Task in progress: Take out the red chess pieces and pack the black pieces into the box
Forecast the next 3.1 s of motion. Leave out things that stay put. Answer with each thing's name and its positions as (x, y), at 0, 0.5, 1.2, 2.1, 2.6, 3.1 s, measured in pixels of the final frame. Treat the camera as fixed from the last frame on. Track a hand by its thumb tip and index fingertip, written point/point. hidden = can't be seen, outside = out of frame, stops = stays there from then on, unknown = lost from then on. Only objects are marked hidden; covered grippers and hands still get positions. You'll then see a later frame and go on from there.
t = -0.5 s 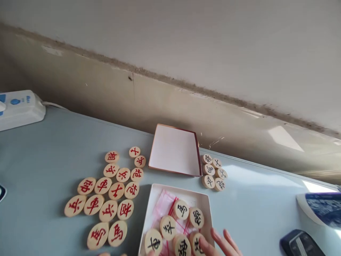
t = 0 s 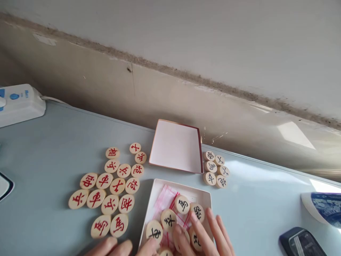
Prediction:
wooden chess piece with black 卒: (169, 220) (169, 235) stops

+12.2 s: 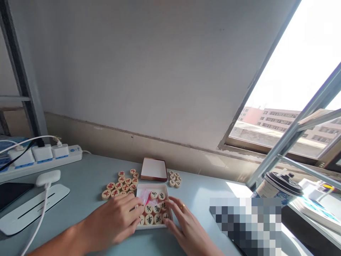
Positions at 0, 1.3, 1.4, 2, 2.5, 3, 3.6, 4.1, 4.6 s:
wooden chess piece with black 馬: (154, 195) (154, 195) (154, 195) (154, 195) (154, 195) (154, 195) (154, 195) (154, 195) (157, 203)
wooden chess piece with black 象: (162, 196) (162, 196) (162, 196) (162, 196) (163, 200) (164, 202) (164, 203) hidden hidden
left hand: (135, 216)/(141, 218) (138, 213)/(141, 216) (138, 213)/(142, 216) (139, 213)/(143, 218) (136, 217)/(145, 218) (137, 219)/(143, 222) (136, 215)/(143, 220) (140, 229)/(142, 223) (138, 228)/(142, 224)
right hand: (166, 219)/(162, 204) (169, 205)/(165, 201) (169, 205)/(165, 200) (170, 206)/(165, 204) (169, 206)/(164, 200) (166, 204)/(164, 199) (168, 206)/(163, 201) (161, 215)/(155, 199) (161, 218)/(152, 210)

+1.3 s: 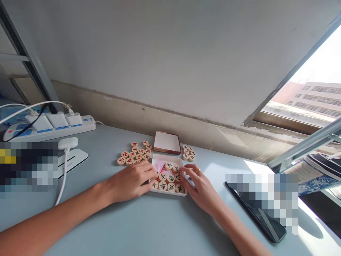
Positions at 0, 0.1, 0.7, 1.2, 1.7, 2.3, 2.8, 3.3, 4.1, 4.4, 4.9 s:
wooden chess piece with black 馬: (168, 166) (168, 166) (168, 166) (168, 166) (168, 166) (168, 166) (168, 166) (171, 173) stops
left hand: (152, 179)/(156, 181) (152, 179)/(156, 182) (153, 179)/(158, 184) (151, 183)/(159, 184) (152, 184)/(158, 187) (150, 181)/(157, 185) (155, 192)/(156, 188) (153, 191)/(157, 188) (153, 194)/(156, 188) stops
right hand: (183, 175)/(178, 171) (183, 175)/(178, 170) (184, 176)/(178, 174) (182, 176)/(177, 170) (179, 174)/(177, 169) (182, 176)/(176, 171) (175, 182)/(169, 169) (175, 185)/(166, 178) (176, 185)/(168, 177) (177, 184)/(168, 178) (180, 182)/(171, 179)

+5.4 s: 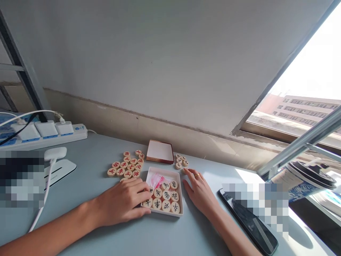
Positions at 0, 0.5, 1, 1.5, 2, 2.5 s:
wooden chess piece with black 炮: (185, 169) (164, 184) (158, 183) stops
right hand: (182, 179)/(181, 170) (165, 185)/(166, 186) (158, 183)/(158, 186) (181, 193)/(172, 189) (195, 204)/(190, 201) (196, 204)/(190, 200)

